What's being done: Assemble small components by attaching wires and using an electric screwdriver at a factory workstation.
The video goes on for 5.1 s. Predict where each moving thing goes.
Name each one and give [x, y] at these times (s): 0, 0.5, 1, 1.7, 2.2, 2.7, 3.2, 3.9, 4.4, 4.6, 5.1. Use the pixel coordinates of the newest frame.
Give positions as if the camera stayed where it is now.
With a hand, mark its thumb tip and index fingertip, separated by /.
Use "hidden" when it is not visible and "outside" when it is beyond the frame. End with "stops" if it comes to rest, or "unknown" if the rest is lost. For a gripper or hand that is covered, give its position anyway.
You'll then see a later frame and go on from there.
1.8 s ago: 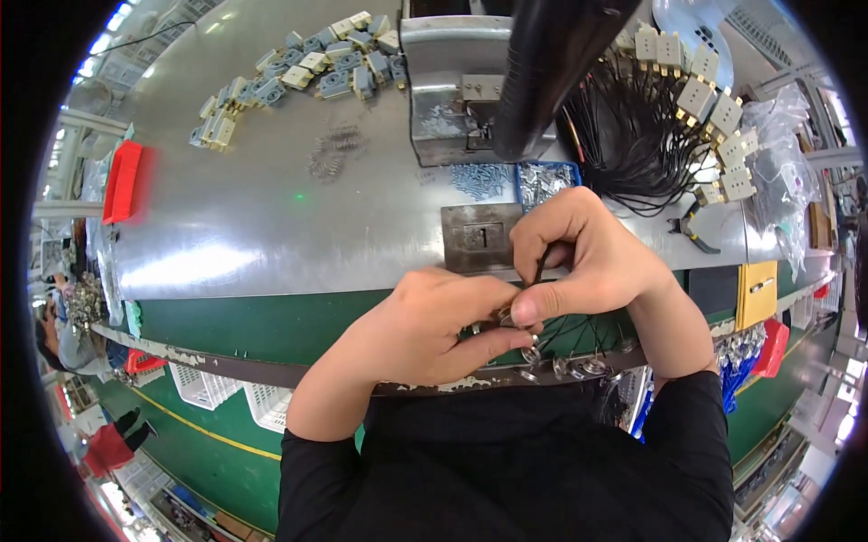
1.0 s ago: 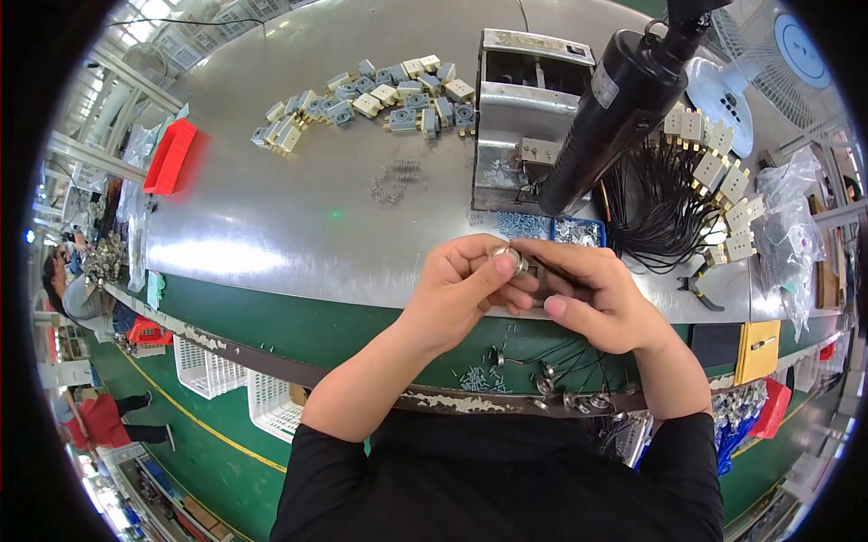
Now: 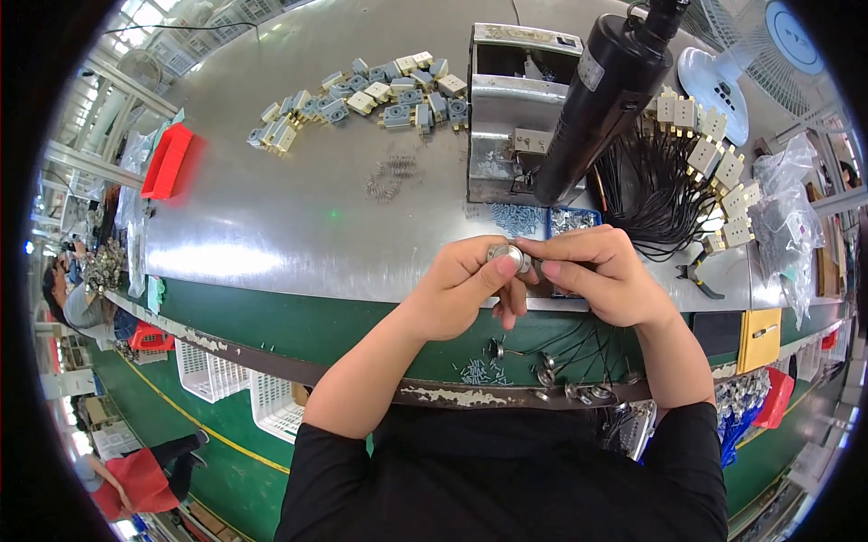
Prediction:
round metal cap with black wire: [509, 259] [601, 230] [547, 229] [584, 223] [582, 215] [589, 195] [632, 202] [606, 230] [563, 232] [553, 227] [515, 251]
grey and cream switch block with brass terminals: [422, 118] [422, 118] [414, 102] [462, 207] [511, 263] stops
left hand: [508, 257]/[528, 276] [396, 145]/[383, 131] [415, 116]/[401, 97] [440, 219]/[454, 160] [515, 276]/[515, 254] [482, 244]/[483, 227] [476, 221]/[471, 209] [473, 240]/[484, 222] [518, 278]/[519, 260] [517, 282]/[519, 262] [516, 273]/[515, 225]
right hand: [548, 270]/[518, 242] [588, 280]/[588, 254] [583, 274]/[585, 264] [593, 258]/[602, 253] [589, 262]/[597, 246] [589, 242]/[590, 230] [601, 227]/[602, 217] [607, 292]/[587, 281] [593, 251]/[569, 252] [578, 250]/[562, 247] [547, 266]/[542, 251]

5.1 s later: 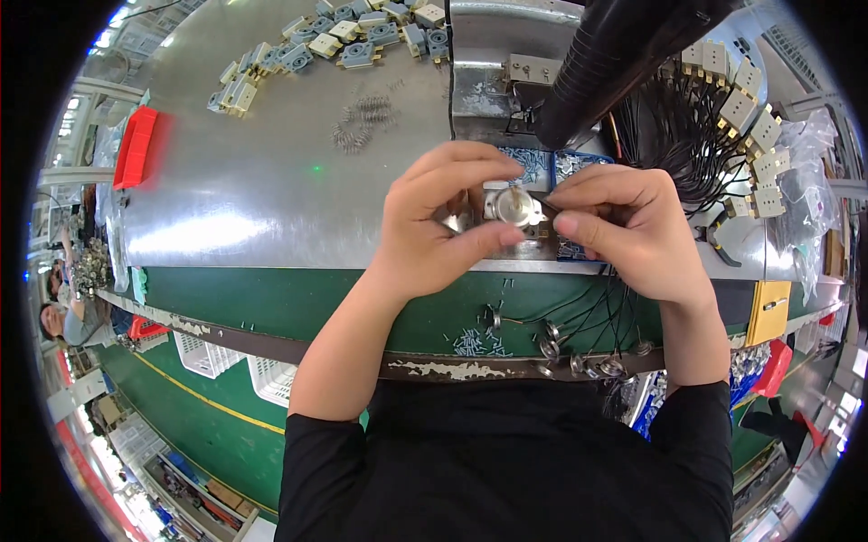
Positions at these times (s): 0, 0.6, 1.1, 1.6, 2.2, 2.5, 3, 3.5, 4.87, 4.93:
round metal cap with black wire: [514, 206] [517, 222] [522, 225] [521, 221] [525, 221] stops
black electric screwdriver: [614, 43] [614, 43] [614, 43] [614, 43] [614, 43] [614, 43] [614, 43] [614, 43] outside outside
left hand: [516, 234]/[514, 174] [515, 238]/[524, 204] [522, 245]/[528, 209] [525, 245]/[527, 211] [525, 244]/[524, 211] [525, 240]/[520, 208] [525, 241]/[530, 202] [526, 240]/[533, 209] [530, 246]/[537, 215] [529, 246]/[537, 215]
right hand: [555, 226]/[547, 206] [562, 224]/[554, 208] [566, 235]/[557, 220] [569, 220]/[549, 208] [563, 211]/[552, 205] [560, 217]/[552, 193] [549, 217]/[550, 192] [746, 86]/outside unknown

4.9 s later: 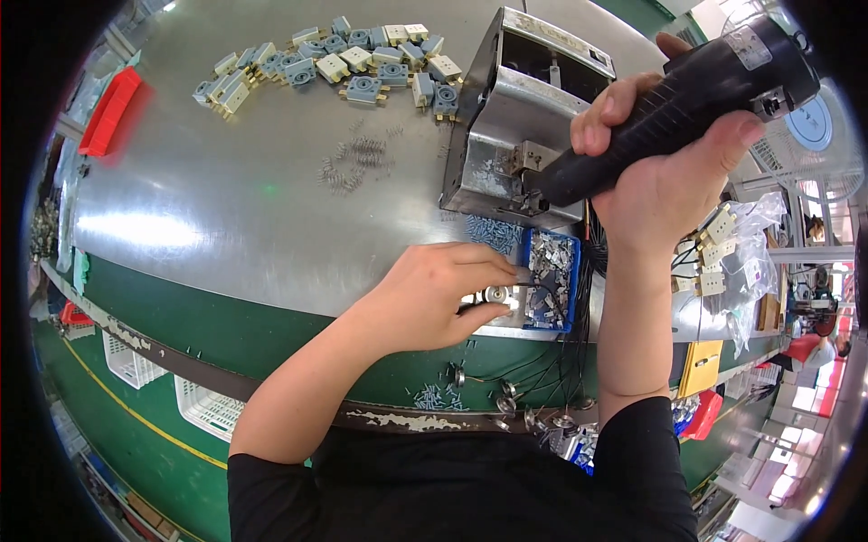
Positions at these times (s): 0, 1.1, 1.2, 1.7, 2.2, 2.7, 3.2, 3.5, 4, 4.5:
black electric screwdriver: [677, 111] [656, 252] [655, 261] [647, 270] [687, 130] [671, 112] [672, 114] [675, 184] [625, 233] [605, 253]
right hand: [781, 151]/[643, 35] [747, 350]/[634, 144] [741, 363]/[638, 165] [738, 377]/[633, 166] [798, 191]/[683, 59] [767, 104]/[664, 47] [773, 137]/[645, 37] [810, 238]/[668, 51] [776, 341]/[597, 86] [743, 347]/[586, 124]

